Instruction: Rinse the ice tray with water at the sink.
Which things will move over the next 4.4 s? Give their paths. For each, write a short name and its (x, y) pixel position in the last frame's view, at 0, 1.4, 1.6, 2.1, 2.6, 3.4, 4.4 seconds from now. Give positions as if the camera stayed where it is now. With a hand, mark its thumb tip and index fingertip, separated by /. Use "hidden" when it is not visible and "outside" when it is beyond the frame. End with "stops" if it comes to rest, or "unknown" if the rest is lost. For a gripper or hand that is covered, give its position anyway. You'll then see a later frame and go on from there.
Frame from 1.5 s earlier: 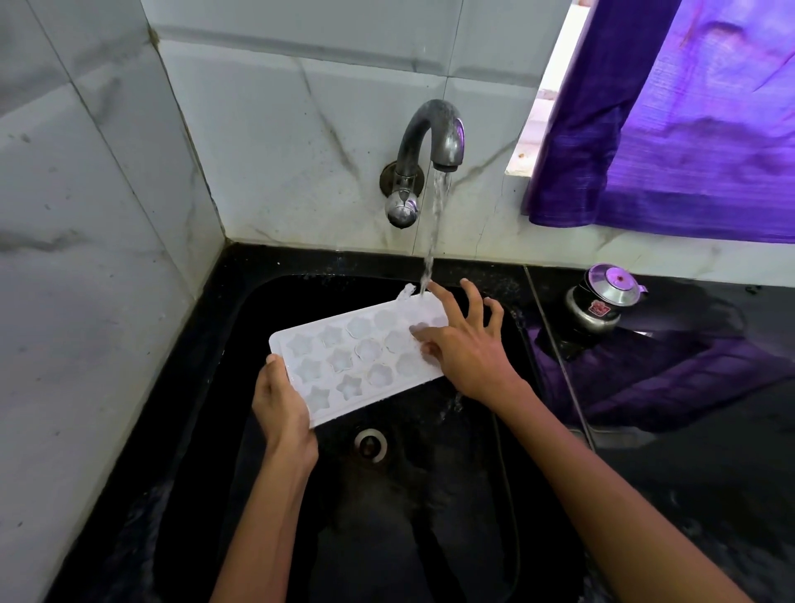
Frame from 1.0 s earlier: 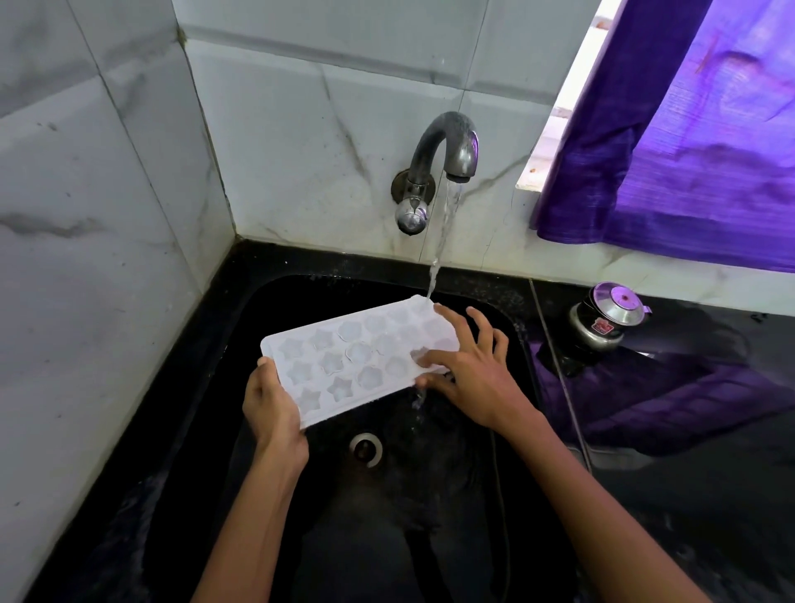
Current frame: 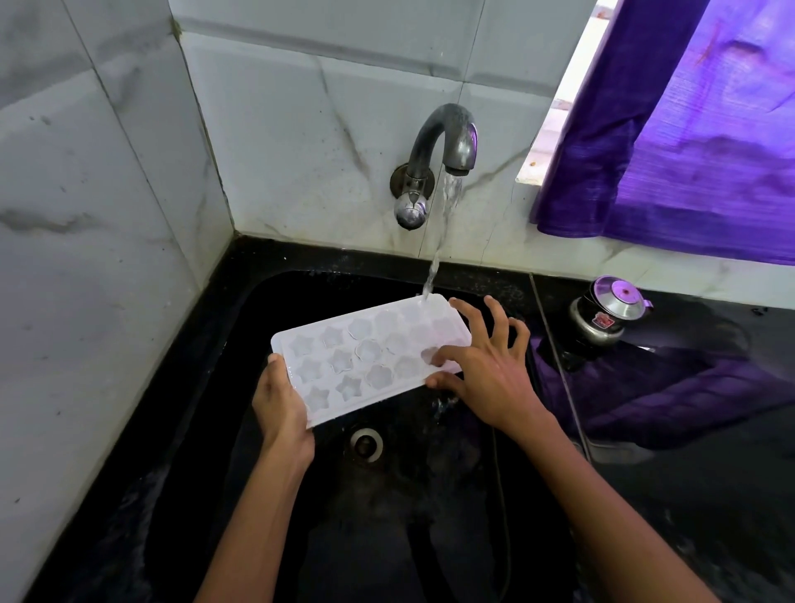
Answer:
white ice tray: (371, 357) (390, 359) (388, 351) (388, 348) (388, 332) (392, 324) (425, 344)
left hand: (279, 351)/(304, 349) (300, 333)/(324, 337) (291, 331)/(315, 332) (297, 337)/(315, 336) (298, 320)/(322, 321) (304, 304)/(325, 309) (333, 312)/(355, 320)
right hand: (423, 379)/(431, 362) (403, 341)/(417, 332) (395, 350)/(402, 337) (393, 354)/(406, 339) (397, 340)/(423, 334) (408, 364)/(425, 343) (411, 325)/(408, 321)

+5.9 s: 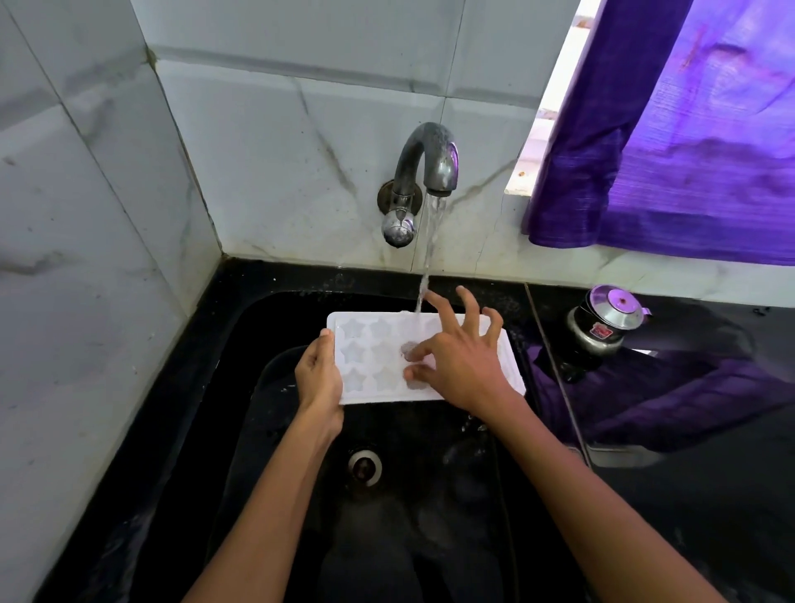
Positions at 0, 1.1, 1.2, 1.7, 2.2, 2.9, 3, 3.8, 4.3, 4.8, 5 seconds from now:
white ice tray: (422, 356) (430, 346) (437, 352) (449, 367) (444, 367) (442, 357) (443, 355) (441, 346) (449, 350) (466, 372) (470, 374)
left hand: (327, 328)/(346, 334) (338, 320)/(359, 328) (344, 324)/(363, 330) (354, 333)/(373, 340) (351, 334)/(369, 341) (354, 330)/(371, 336) (356, 329)/(374, 336) (353, 321)/(373, 330) (359, 326)/(378, 333) (373, 340)/(393, 346) (375, 339)/(396, 345)
right hand: (402, 369)/(405, 356) (415, 397)/(424, 376) (410, 391)/(429, 374) (396, 346)/(403, 338) (389, 349)/(398, 340) (388, 374)/(401, 352) (393, 372)/(401, 353) (393, 386)/(401, 367) (402, 389)/(406, 369) (392, 364)/(408, 349) (386, 356)/(392, 342)

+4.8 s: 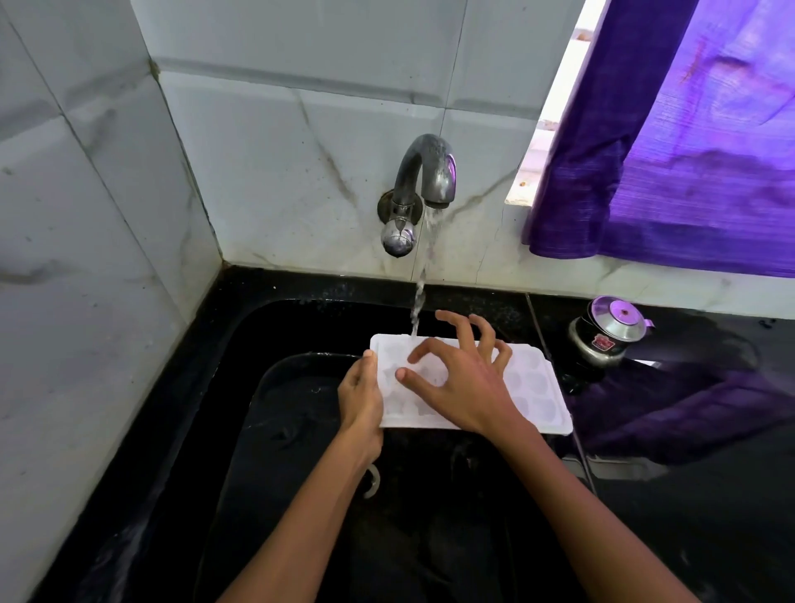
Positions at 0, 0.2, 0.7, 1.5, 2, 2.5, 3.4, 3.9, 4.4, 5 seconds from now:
white ice tray: (465, 384) (469, 386) (463, 385) (468, 374) (464, 372) (454, 372) (420, 375) (385, 365) (367, 365) (363, 369)
left hand: (371, 350)/(391, 357) (373, 349)/(394, 356) (366, 350)/(389, 358) (371, 347)/(390, 354) (366, 345)/(386, 351) (358, 346)/(375, 350) (325, 341)/(345, 348) (288, 335)/(311, 342) (270, 339)/(295, 344) (256, 346)/(282, 349)
right hand: (390, 375)/(406, 360) (383, 367)/(391, 353) (374, 363)/(387, 352) (379, 382)/(386, 369) (379, 380)/(384, 369) (375, 416)/(377, 396) (428, 271)/(417, 285) (378, 222)/(380, 231) (386, 212)/(370, 226) (458, 305)/(461, 303)

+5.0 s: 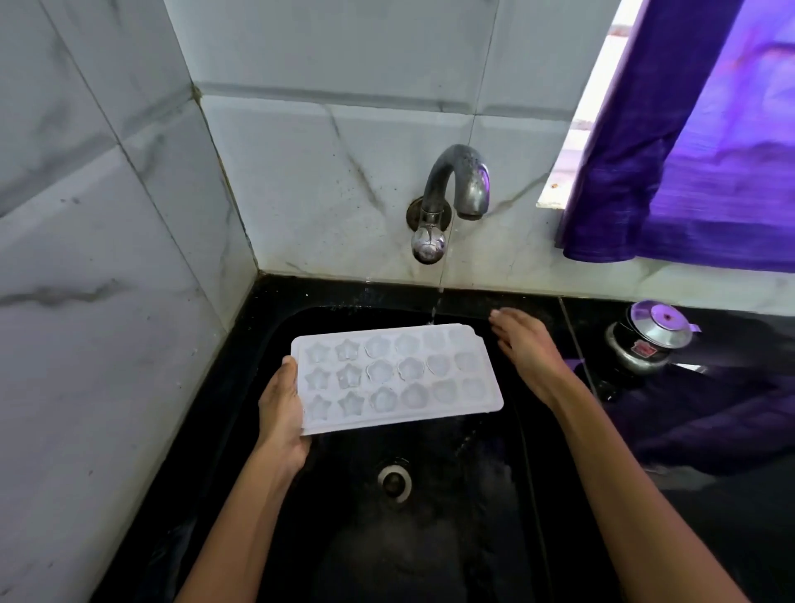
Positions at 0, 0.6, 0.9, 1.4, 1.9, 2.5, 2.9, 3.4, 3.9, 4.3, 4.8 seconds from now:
white ice tray: (395, 377) (416, 430) (418, 477) (415, 516) (418, 542) (425, 540) (434, 489) (436, 495) (434, 473) (434, 514) (424, 525)
left hand: (293, 355)/(317, 357) (311, 397)/(335, 399) (325, 443)/(344, 446) (329, 487)/(340, 480) (322, 523)/(338, 514) (325, 524)/(338, 527) (320, 489)/(333, 478) (306, 512)/(313, 472) (286, 490)/(286, 455) (279, 524)/(283, 493) (253, 551)/(255, 508)
right hand: (490, 312)/(492, 310) (508, 437)/(495, 413) (507, 497)/(492, 462) (506, 534)/(489, 501) (515, 547)/(503, 531) (516, 553)/(526, 557) (543, 503)/(556, 511) (564, 518)/(560, 524) (592, 499)/(597, 512) (604, 547)/(605, 569) (619, 562)/(610, 567)

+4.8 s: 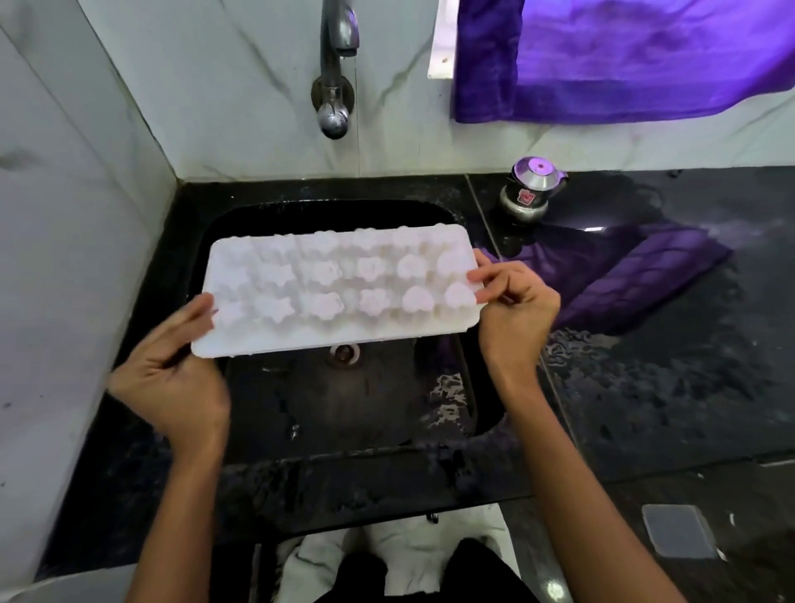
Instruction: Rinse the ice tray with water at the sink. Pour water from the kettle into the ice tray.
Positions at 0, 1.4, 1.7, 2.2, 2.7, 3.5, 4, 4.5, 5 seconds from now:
white ice tray: (339, 290) (638, 304) (628, 317) (621, 316) stops
small steel kettle with lid: (532, 189) (532, 189) (532, 189) (532, 189) (532, 189) (532, 186) (567, 186) (711, 225) (783, 279)
left hand: (212, 329)/(207, 301) (568, 314)/(537, 276) (562, 322)/(540, 298) (557, 318)/(528, 298) (540, 241)/(529, 259) (550, 187)/(524, 185) (580, 187)/(547, 186) (720, 219)/(685, 235) (776, 271)/(754, 304)
right hand: (483, 303)/(468, 291) (702, 299)/(693, 288) (688, 317)/(685, 305) (677, 316)/(677, 307) (654, 250)/(648, 247) (554, 172)/(561, 191) (602, 165)/(591, 196) (766, 200)/(739, 232) outside

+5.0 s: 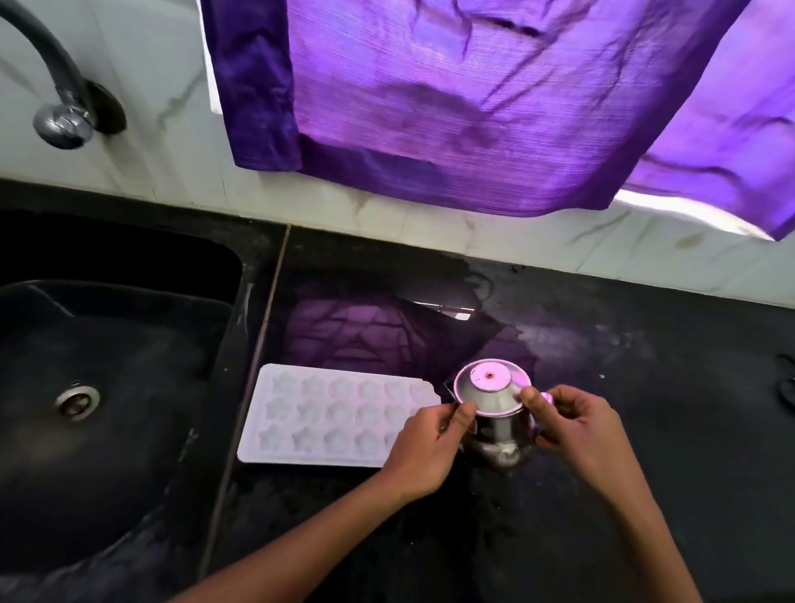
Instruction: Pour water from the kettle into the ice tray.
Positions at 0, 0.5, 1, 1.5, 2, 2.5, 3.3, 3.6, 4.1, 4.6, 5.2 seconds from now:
small steel kettle with lid: (496, 410) (493, 406) (493, 401) (496, 399) (493, 393) (496, 407) (500, 423) (503, 426) (498, 422) (492, 453) (493, 466)
left hand: (477, 401)/(476, 433) (471, 400)/(475, 430) (471, 398)/(471, 438) (472, 394)/(484, 422) (469, 391)/(479, 414) (478, 411)/(486, 415) (483, 426)/(491, 441) (489, 427)/(492, 449) (474, 434)/(488, 429) (450, 468)/(466, 447) (460, 479)/(483, 473)
right hand: (523, 393)/(533, 422) (515, 388)/(533, 420) (512, 381)/(533, 410) (515, 378)/(535, 407) (512, 373)/(527, 402) (522, 397)/(524, 419) (519, 406)/(527, 425) (523, 407)/(531, 426) (522, 409)/(524, 429) (516, 449)/(521, 469) (520, 463)/(526, 478)

